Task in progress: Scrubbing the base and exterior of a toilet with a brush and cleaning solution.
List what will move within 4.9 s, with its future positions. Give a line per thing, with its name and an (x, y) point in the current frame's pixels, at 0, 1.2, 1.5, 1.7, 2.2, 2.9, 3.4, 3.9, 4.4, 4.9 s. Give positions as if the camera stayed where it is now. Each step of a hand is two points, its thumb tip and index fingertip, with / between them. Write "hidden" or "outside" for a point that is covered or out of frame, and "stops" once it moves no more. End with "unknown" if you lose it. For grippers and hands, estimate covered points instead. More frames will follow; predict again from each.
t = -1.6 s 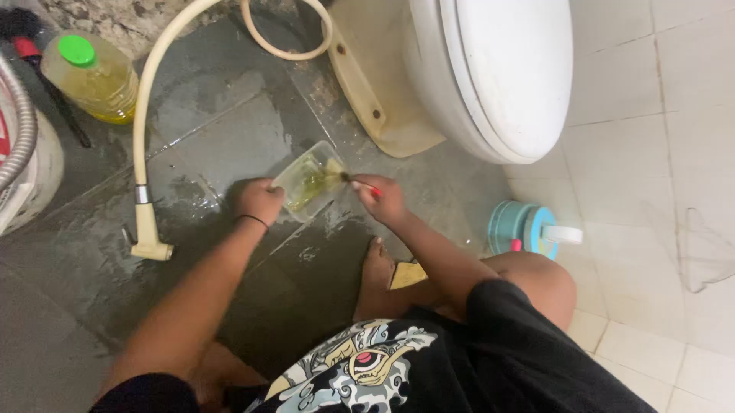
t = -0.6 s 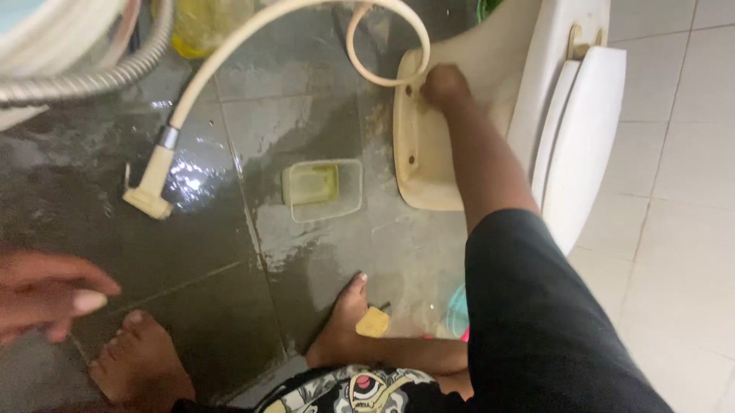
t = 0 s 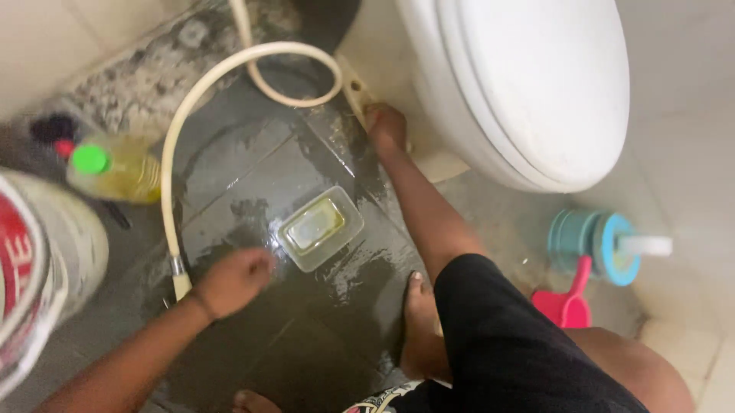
small paintbrush with red-tipped wooden handle: (372, 115) (464, 189) (470, 180) (465, 174) (461, 173) (482, 159) (500, 147) (457, 173) (464, 170) (460, 165)
left hand: (265, 262)/(268, 263) (296, 160)/(240, 126) (296, 157)/(239, 120) (289, 147)/(230, 111) (274, 153)/(218, 115) (286, 156)/(229, 120) (275, 158)/(217, 120) (280, 151)/(221, 115) (277, 152)/(218, 115) (274, 149)/(216, 113)
right hand: (375, 112)/(376, 113) (473, 188)/(469, 182) (475, 180)/(471, 172) (473, 178)/(469, 168) (466, 178)/(463, 169) (488, 164)/(484, 158) (503, 146)/(498, 144) (462, 175)/(458, 168) (459, 171)/(459, 164) (463, 166)/(465, 159)

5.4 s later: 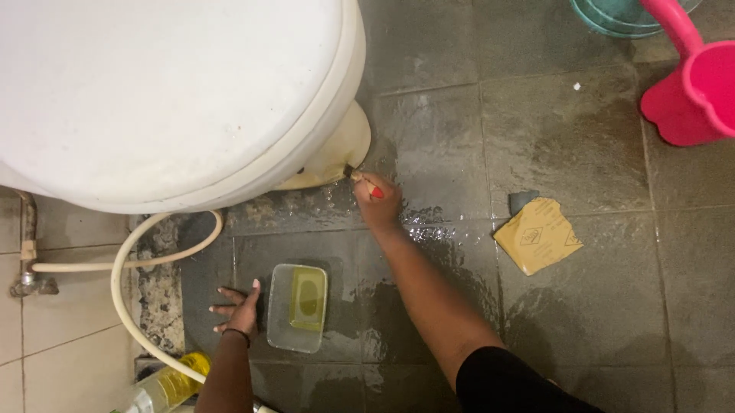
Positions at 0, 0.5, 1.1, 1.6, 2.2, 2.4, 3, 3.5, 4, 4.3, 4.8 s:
small paintbrush with red-tipped wooden handle: (359, 179) (332, 191) (342, 168) (358, 154) (380, 126) (381, 114) (380, 155) (367, 169) (338, 188) (328, 192) (337, 190)
right hand: (358, 176)/(359, 170) (334, 197)/(325, 185) (342, 181)/(335, 167) (358, 167)/(355, 152) (378, 113)/(379, 120) (382, 113)/(383, 118) (378, 160)/(374, 154) (363, 176)/(362, 168) (336, 193)/(339, 183) (330, 198)/(328, 186) (344, 199)/(334, 188)

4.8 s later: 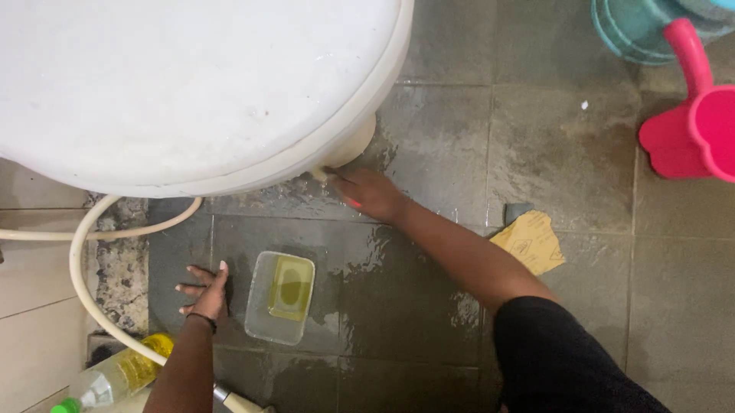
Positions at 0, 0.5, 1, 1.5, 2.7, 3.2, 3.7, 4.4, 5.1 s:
small paintbrush with red-tipped wooden handle: (336, 184) (346, 185) (349, 174) (333, 181) (366, 112) (319, 166) (384, 81) (392, 119) (261, 282)
left hand: (223, 261)/(188, 266) (221, 258)/(186, 264) (225, 255)/(192, 260) (223, 255)/(189, 259) (222, 255)/(185, 261) (220, 254)/(186, 261) (218, 258)/(184, 265) (219, 259)/(186, 264) (205, 255)/(177, 262)
right hand: (342, 194)/(334, 181) (353, 189)/(344, 175) (347, 173)/(340, 160) (330, 181)/(317, 172) (373, 111)/(360, 104) (325, 166)/(320, 155) (385, 79)/(375, 85) (397, 110)/(388, 128) (268, 290)/(262, 281)

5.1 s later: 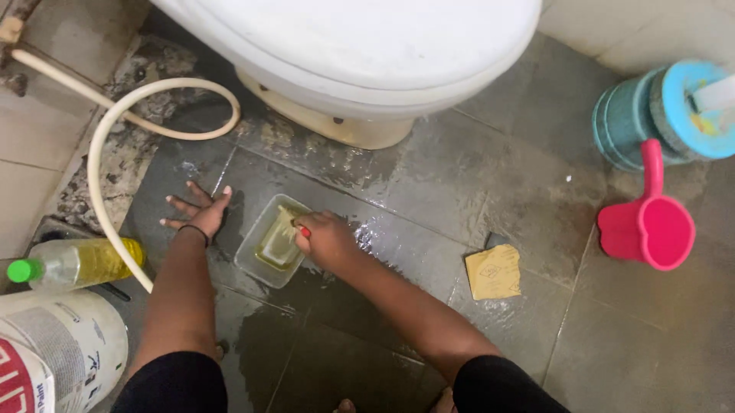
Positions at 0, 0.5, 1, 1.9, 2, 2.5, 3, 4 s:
small paintbrush with red-tipped wooden handle: (296, 225) (300, 228) (302, 235) (326, 209) (307, 210) (270, 103) (354, 116) (264, 59)
left hand: (229, 184)/(188, 182) (239, 192)/(198, 186) (249, 195)/(245, 197) (320, 229)/(303, 244) (317, 216)/(315, 230) (276, 112)/(273, 109) (355, 122)/(357, 108) (274, 72)/(266, 53)
right hand: (300, 234)/(297, 224) (304, 239)/(301, 227) (308, 238)/(305, 233) (345, 225)/(339, 215) (326, 227)/(320, 217) (339, 253)/(371, 205) (354, 249)/(383, 208) (363, 245)/(392, 210)

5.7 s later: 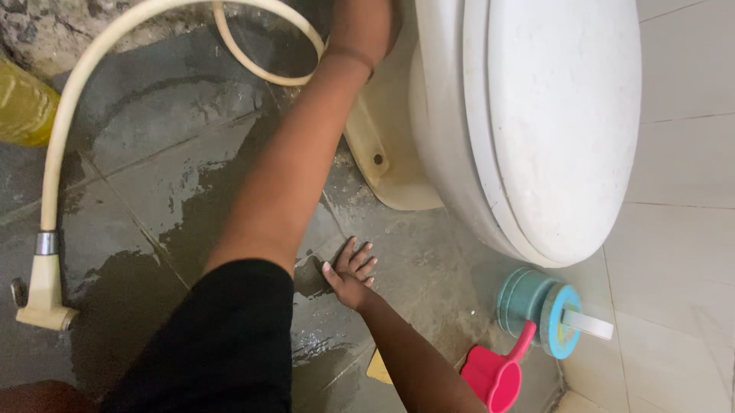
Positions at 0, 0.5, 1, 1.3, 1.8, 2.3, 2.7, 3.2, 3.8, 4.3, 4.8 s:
small paintbrush with red-tipped wooden handle: hidden (358, 111) (373, 161) (381, 169) (395, 183) (394, 180) (410, 186) (409, 197) (392, 186) (355, 145) (347, 152)
right hand: (322, 265)/(355, 239) (321, 262)/(355, 238) (319, 260)/(352, 236) (319, 260)/(352, 236) (317, 264)/(350, 237) (313, 277)/(312, 256) (315, 263)/(314, 251) (311, 246)/(345, 219) (307, 272)/(316, 239) (314, 251)/(347, 224) (316, 251)/(348, 224)

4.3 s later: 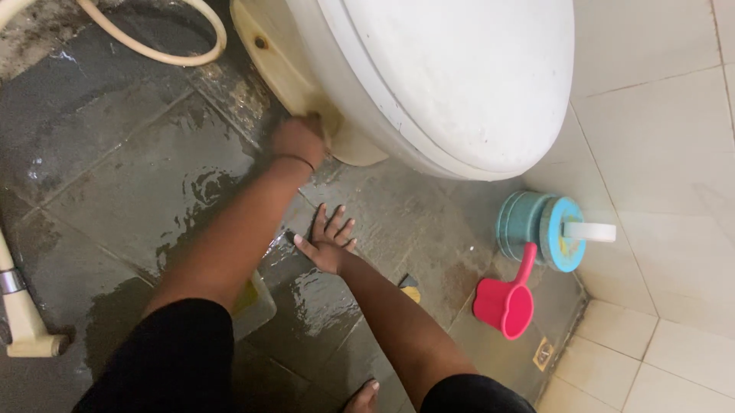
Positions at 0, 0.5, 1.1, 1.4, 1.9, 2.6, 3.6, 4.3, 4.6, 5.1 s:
small paintbrush with red-tipped wooden handle: (315, 120) (308, 130) (301, 141) (319, 109) (331, 125) (327, 113) (229, 256) (231, 229) (291, 111) (356, 107)
left hand: (316, 117)/(313, 121) (301, 127)/(297, 129) (296, 152)/(296, 149) (309, 115)/(312, 103) (328, 121)/(324, 117) (323, 131)/(322, 122) (249, 277)/(236, 284) (216, 239)/(212, 236) (281, 122)/(288, 118) (344, 118)/(365, 106)

